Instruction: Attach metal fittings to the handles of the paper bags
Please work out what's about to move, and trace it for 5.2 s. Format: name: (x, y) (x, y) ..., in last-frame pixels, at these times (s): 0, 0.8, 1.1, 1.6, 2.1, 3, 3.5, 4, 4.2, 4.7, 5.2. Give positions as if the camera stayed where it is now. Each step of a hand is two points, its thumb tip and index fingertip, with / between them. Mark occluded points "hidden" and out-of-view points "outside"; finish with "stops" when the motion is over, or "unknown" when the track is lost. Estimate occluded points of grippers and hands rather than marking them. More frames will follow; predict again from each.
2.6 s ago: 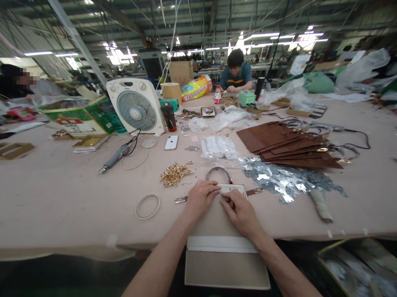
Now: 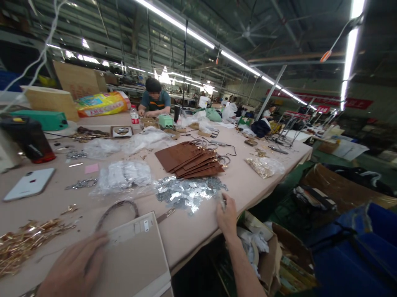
beige paper bag with handle: (133, 268) outside outside outside outside outside (115, 296) (121, 271) (121, 266) (120, 265) (121, 273)
left hand: (103, 252)/(106, 240) (92, 253)/(105, 246) (83, 261)/(101, 248) (71, 255)/(87, 243) (66, 260)/(85, 247) (68, 257)/(85, 245) (70, 255)/(85, 244) (71, 252)/(85, 245) (72, 251)/(85, 246) (74, 250)/(85, 244) (74, 249)/(85, 243)
right hand: (221, 202)/(222, 193) (220, 185)/(221, 184) (216, 188)/(217, 180) (198, 200)/(197, 197) (188, 204)/(187, 201) (170, 197)/(170, 188) (182, 189)/(180, 188) (161, 202)/(159, 192) (162, 207)/(159, 197) (188, 181)/(188, 175) (183, 188)/(185, 188)

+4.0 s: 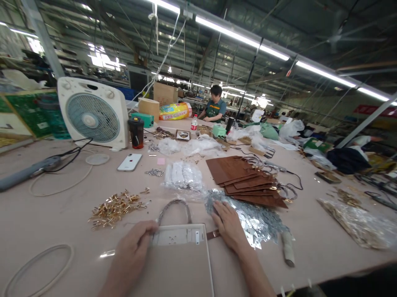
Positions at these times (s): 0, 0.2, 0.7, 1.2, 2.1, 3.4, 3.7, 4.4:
beige paper bag with handle: (177, 276) (178, 270) (176, 268) (176, 278) (174, 289) outside outside outside
square silver metal plate: hidden hidden hidden hidden (259, 220) (240, 230) (233, 220) (172, 234)
left hand: (148, 232)/(155, 230) (148, 231)/(155, 231) (149, 231)/(154, 228) (149, 229)/(155, 227) (149, 230)/(155, 226) (170, 258)/(170, 235) (169, 256)/(170, 235) (166, 238)/(170, 235)
right hand: (213, 216)/(212, 204) (214, 223)/(212, 210) (245, 204)/(244, 197) (237, 211)/(237, 210) (266, 218)/(263, 212) (239, 231)/(240, 228) (232, 224)/(234, 220) (176, 232)/(177, 234)

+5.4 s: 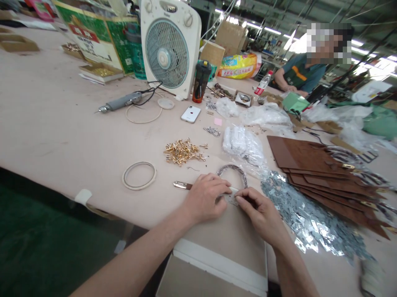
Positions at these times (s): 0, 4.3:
beige paper bag with handle: (220, 252) (230, 284)
square silver metal plate: (232, 196) (252, 222)
left hand: (222, 199)/(233, 195) (221, 250)/(248, 247)
right hand: (239, 198)/(237, 201) (327, 259)/(303, 237)

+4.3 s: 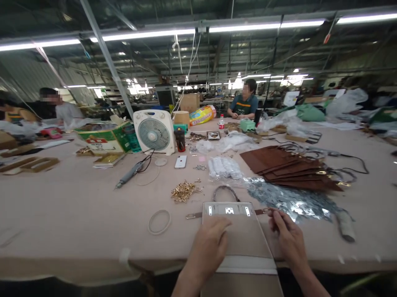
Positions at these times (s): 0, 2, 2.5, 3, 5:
beige paper bag with handle: (236, 256) (228, 238) (224, 229) stops
gray wrapped pressing tool: (346, 225) hidden (263, 201) (263, 202) (253, 190)
left hand: (220, 234)/(232, 224) (252, 217)/(249, 210) (246, 214)/(246, 206) (246, 215)/(246, 210) (248, 214)/(246, 205)

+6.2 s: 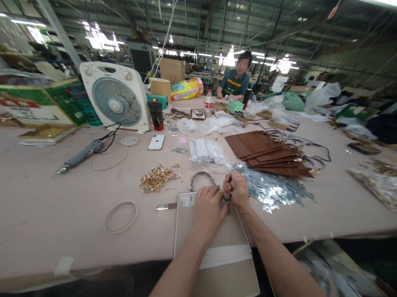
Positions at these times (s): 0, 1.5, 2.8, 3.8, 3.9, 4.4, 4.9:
beige paper bag with handle: (214, 250) (214, 250) (187, 267) (181, 254) (180, 255) (180, 257) (181, 260)
gray wrapped pressing tool: (230, 189) (230, 195) (239, 201) (181, 191) (181, 193) (179, 203) (177, 210)
left hand: (227, 204)/(227, 196) (232, 211)/(225, 193) (178, 213)/(179, 198) (180, 206)/(181, 195) (180, 206)/(181, 196) (187, 216)/(184, 204) (192, 218)/(187, 198)
right hand: (233, 175)/(230, 183) (240, 175)/(237, 184) (250, 180)/(249, 191) (180, 170)/(183, 180) (181, 171)/(183, 180) (174, 190)/(178, 201) (182, 196)/(182, 208)

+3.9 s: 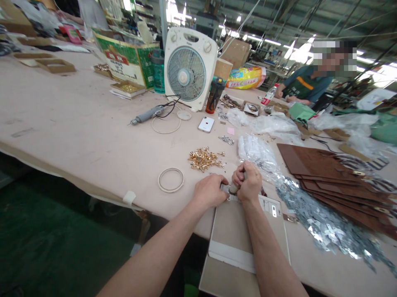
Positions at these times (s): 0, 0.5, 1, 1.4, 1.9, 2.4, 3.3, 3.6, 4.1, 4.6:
beige paper bag with handle: (247, 247) (247, 251) (247, 251) (246, 251) (246, 252) (252, 252) (261, 257) (261, 257) (253, 256) (255, 256)
gray wrapped pressing tool: (238, 183) (240, 193) (240, 200) (238, 192) (246, 190) (276, 237) (327, 256) (329, 235) (273, 194) (272, 194)
left hand: (226, 194)/(227, 184) (233, 207)/(232, 194) (237, 212)/(235, 190) (238, 212)/(232, 193) (238, 214)/(233, 190) (237, 205)/(238, 185) (260, 224)/(267, 211) (261, 223)/(264, 210) (262, 224)/(263, 214) (259, 211)/(260, 199)
right hand: (247, 161)/(243, 171) (240, 178)/(237, 191) (252, 189)/(246, 200) (247, 175)/(244, 189) (257, 175)/(253, 189) (265, 223)/(261, 239) (327, 238)/(315, 248) (359, 219)/(337, 226) (284, 172)/(276, 180) (281, 172)/(274, 180)

